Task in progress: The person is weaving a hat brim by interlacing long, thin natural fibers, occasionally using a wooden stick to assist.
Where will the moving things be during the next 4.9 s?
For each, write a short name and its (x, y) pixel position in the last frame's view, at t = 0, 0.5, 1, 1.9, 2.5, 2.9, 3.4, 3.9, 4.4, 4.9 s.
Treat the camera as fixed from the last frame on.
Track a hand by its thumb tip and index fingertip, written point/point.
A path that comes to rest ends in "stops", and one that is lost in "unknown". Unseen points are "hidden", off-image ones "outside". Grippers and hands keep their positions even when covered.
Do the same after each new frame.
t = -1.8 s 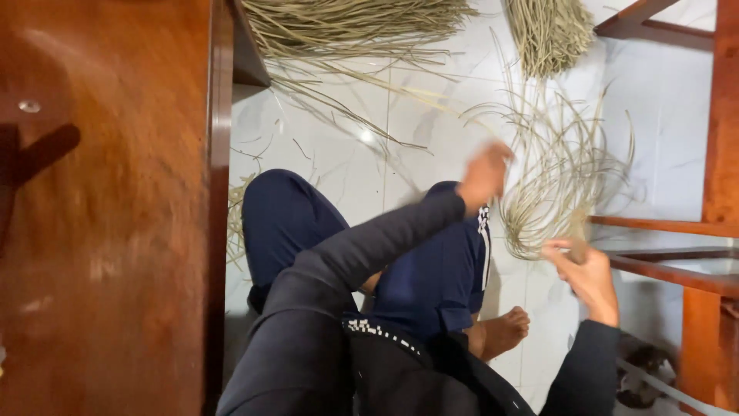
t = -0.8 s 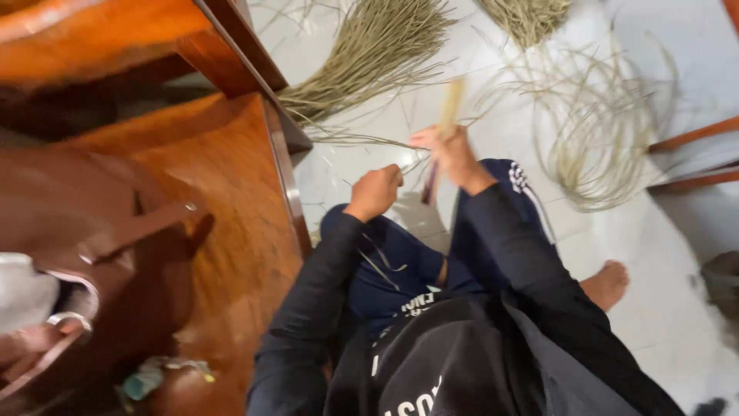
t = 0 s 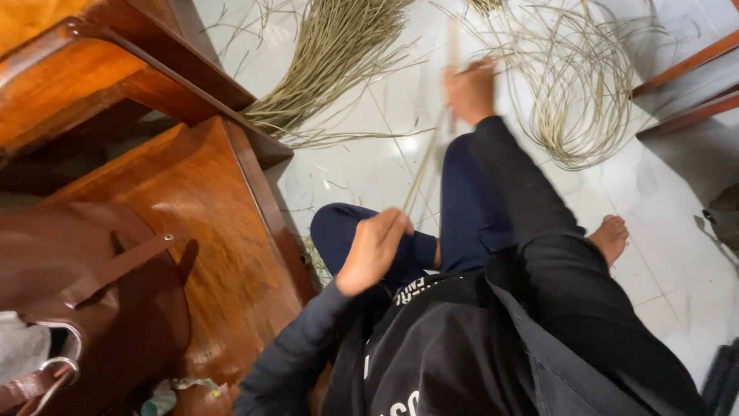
flat wooden stick with purple stripe: (453, 75) (625, 80) (417, 143) (564, 54) (461, 130) (446, 142) (559, 58) (388, 155) (551, 52) (441, 131)
small bunch of pale fiber strands: (423, 171) (393, 209) (372, 257) (391, 208) (219, 131) (268, 115) (422, 181) (386, 191) (417, 205) (365, 195)
left hand: (401, 215)/(406, 234) (217, 318)/(233, 333) (369, 192)/(367, 204) (307, 285)/(313, 306) (321, 215)/(316, 198) (413, 214)/(401, 189) (402, 195)/(409, 206) (392, 194)/(390, 202) (341, 278)/(344, 299) (361, 195)/(363, 209)
right hand: (451, 67)/(461, 82) (621, 71)/(626, 95) (394, 152)/(378, 164) (561, 26)/(566, 55) (482, 91)/(455, 114) (428, 126)/(430, 171) (512, 78)/(539, 88) (378, 153)/(400, 162) (543, 50)/(556, 70) (422, 127)/(403, 143)

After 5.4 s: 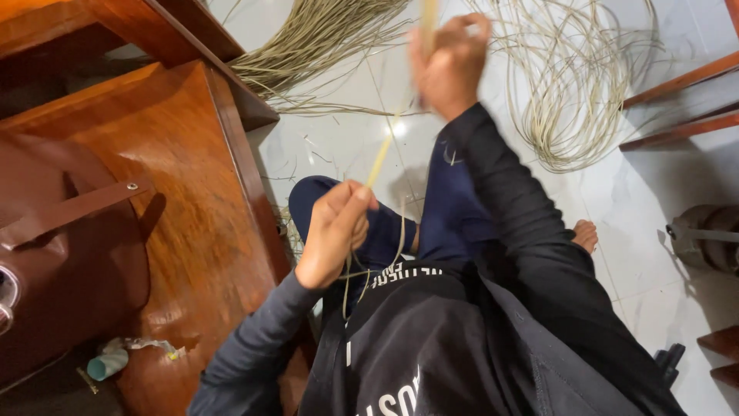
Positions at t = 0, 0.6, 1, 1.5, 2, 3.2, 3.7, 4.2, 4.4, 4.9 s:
flat wooden stick with purple stripe: (427, 40) (628, 48) (432, 143) (616, 119) (511, 68) (409, 42) (416, 37) (491, 100) (541, 142) (470, 136)
small bunch of pale fiber strands: (372, 183) (201, 145) (400, 151) (611, 87) (540, 63) hidden hidden hidden hidden hidden
small bunch of pale fiber strands: hidden hidden hidden hidden hidden hidden (354, 52) (439, 69) (504, 81) (434, 109)
left hand: (365, 192)/(369, 212) (212, 212)/(221, 218) (394, 159)/(390, 158) (318, 111)/(307, 94) (267, 87)/(262, 79) (266, 70)/(268, 72) (272, 77)/(273, 76) (379, 104)/(371, 100) (499, 80)/(498, 105) (420, 119)/(425, 122)
right hand: (419, 29)/(429, 57) (600, 47)/(602, 57) (419, 159)/(417, 160) (602, 101)/(609, 103) (507, 76)/(509, 70) (409, 42)/(400, 23) (416, 35)/(414, 37) unknown

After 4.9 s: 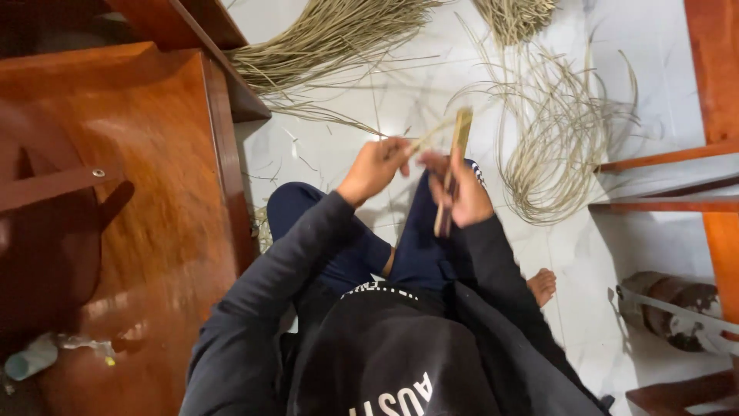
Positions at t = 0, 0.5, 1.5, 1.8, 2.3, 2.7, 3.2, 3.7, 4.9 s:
flat wooden stick with purple stripe: (453, 172) (666, 60) (340, 135) (399, 94) (598, 123) (661, 131) (401, 178) (555, 98) (456, 204)
small bunch of pale fiber strands: (423, 140) (492, 112) (329, 144) (376, 159) (394, 194) (123, 114) (353, 255) (373, 227) (342, 208)
left hand: (408, 148)/(413, 151) (358, 155)/(360, 165) (325, 152)/(325, 154) (364, 178)/(360, 188) (221, 266)/(241, 276) (143, 214)/(161, 182) (365, 195)/(369, 210) (316, 279)/(315, 307) (404, 246)/(402, 235)
right hand: (453, 152)/(432, 165) (633, 83)/(630, 84) (325, 122)/(348, 134) (400, 79)/(406, 89) (603, 106)/(593, 140) (657, 110)/(649, 121) (373, 152)/(387, 173) (563, 76)/(559, 94) (468, 164)/(437, 201)

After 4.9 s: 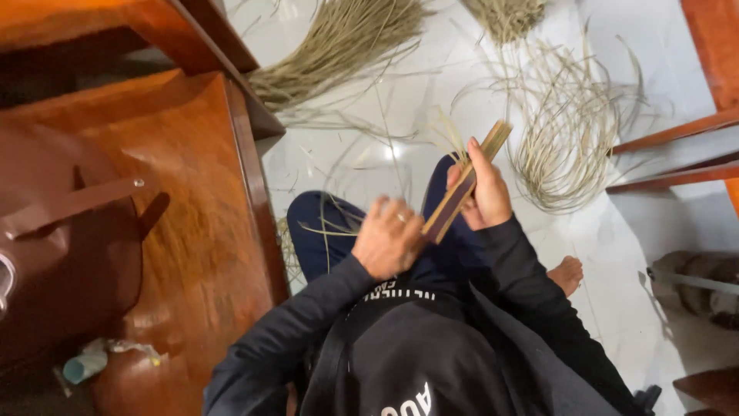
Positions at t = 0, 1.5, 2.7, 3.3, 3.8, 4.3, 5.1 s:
flat wooden stick with purple stripe: (466, 183) (511, 119) (428, 134) (614, 146) (427, 186) (428, 121) (429, 72)
small bunch of pale fiber strands: (358, 196) (421, 225) (391, 203) (394, 231) (395, 208) hidden hidden
left hand: (420, 227)/(417, 217) (391, 258)/(394, 275) (387, 216)/(386, 232) (279, 280)/(282, 288) (384, 214)/(379, 224) (325, 129)/(321, 115) (282, 99)/(281, 96)
right hand: (474, 142)/(448, 182) (512, 111)/(519, 119) (421, 116)/(425, 133) (623, 128)/(625, 153) (410, 196)/(401, 192) unknown

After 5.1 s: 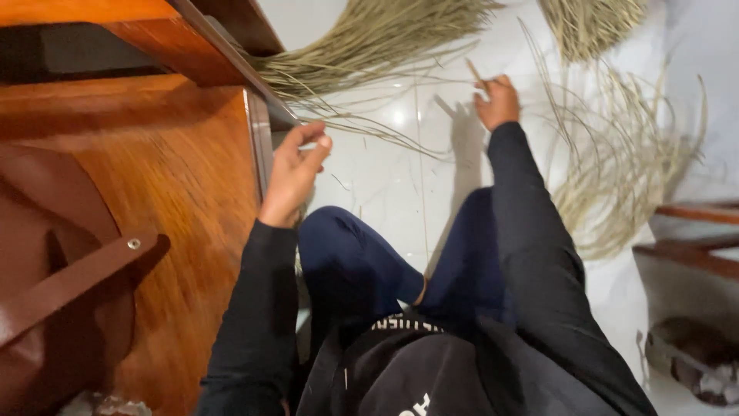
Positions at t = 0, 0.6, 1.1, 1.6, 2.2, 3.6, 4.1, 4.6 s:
flat wooden stick with purple stripe: (484, 86) (433, 73) (433, 69) outside (475, 283) (611, 143) (695, 168) (462, 242)
small bunch of pale fiber strands: hidden hidden (364, 73) (565, 57) (454, 231) (453, 256) (299, 209) (396, 356)
left hand: (326, 140)/(322, 126) (323, 125)/(325, 119) (324, 128)/(327, 120) (346, 140)/(341, 127) (465, 167)/(479, 178) (412, 393)/(412, 415) (291, 305)/(288, 310) (434, 308)/(437, 330)
right hand: (477, 97)/(479, 87) (416, 80)/(425, 62) (419, 71)/(423, 66) outside (448, 275)/(445, 273) (625, 123)/(618, 129) (711, 152)/(684, 164) (456, 221)/(472, 232)

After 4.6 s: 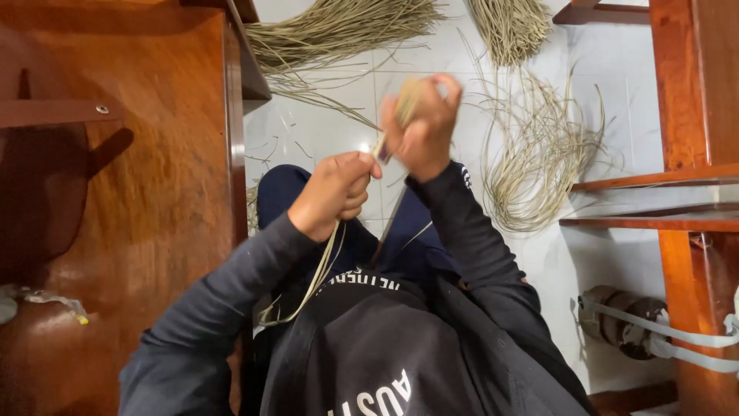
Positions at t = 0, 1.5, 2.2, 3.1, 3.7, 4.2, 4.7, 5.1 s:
flat wooden stick with purple stripe: (397, 121) (435, 174) (512, 154) (408, 161) (550, 142) (541, 135) (477, 168) (612, 164)
small bunch of pale fiber strands: (341, 220) (336, 197) (449, 178) (392, 179) (406, 206) (351, 169) (437, 173) (620, 113)
left hand: (371, 159)/(374, 179) (392, 193)/(390, 173) (456, 178)/(456, 179) (396, 181)/(391, 182) (359, 219)/(366, 240) (356, 175)/(356, 186) (429, 170)/(425, 168) (346, 125)/(341, 102)
right hand: (390, 98)/(405, 114) (443, 135)/(427, 168) (494, 137)/(491, 165) (395, 151)/(410, 161) (547, 127)/(548, 148) (521, 132)/(517, 129) (460, 172)/(455, 176) (612, 140)/(620, 142)

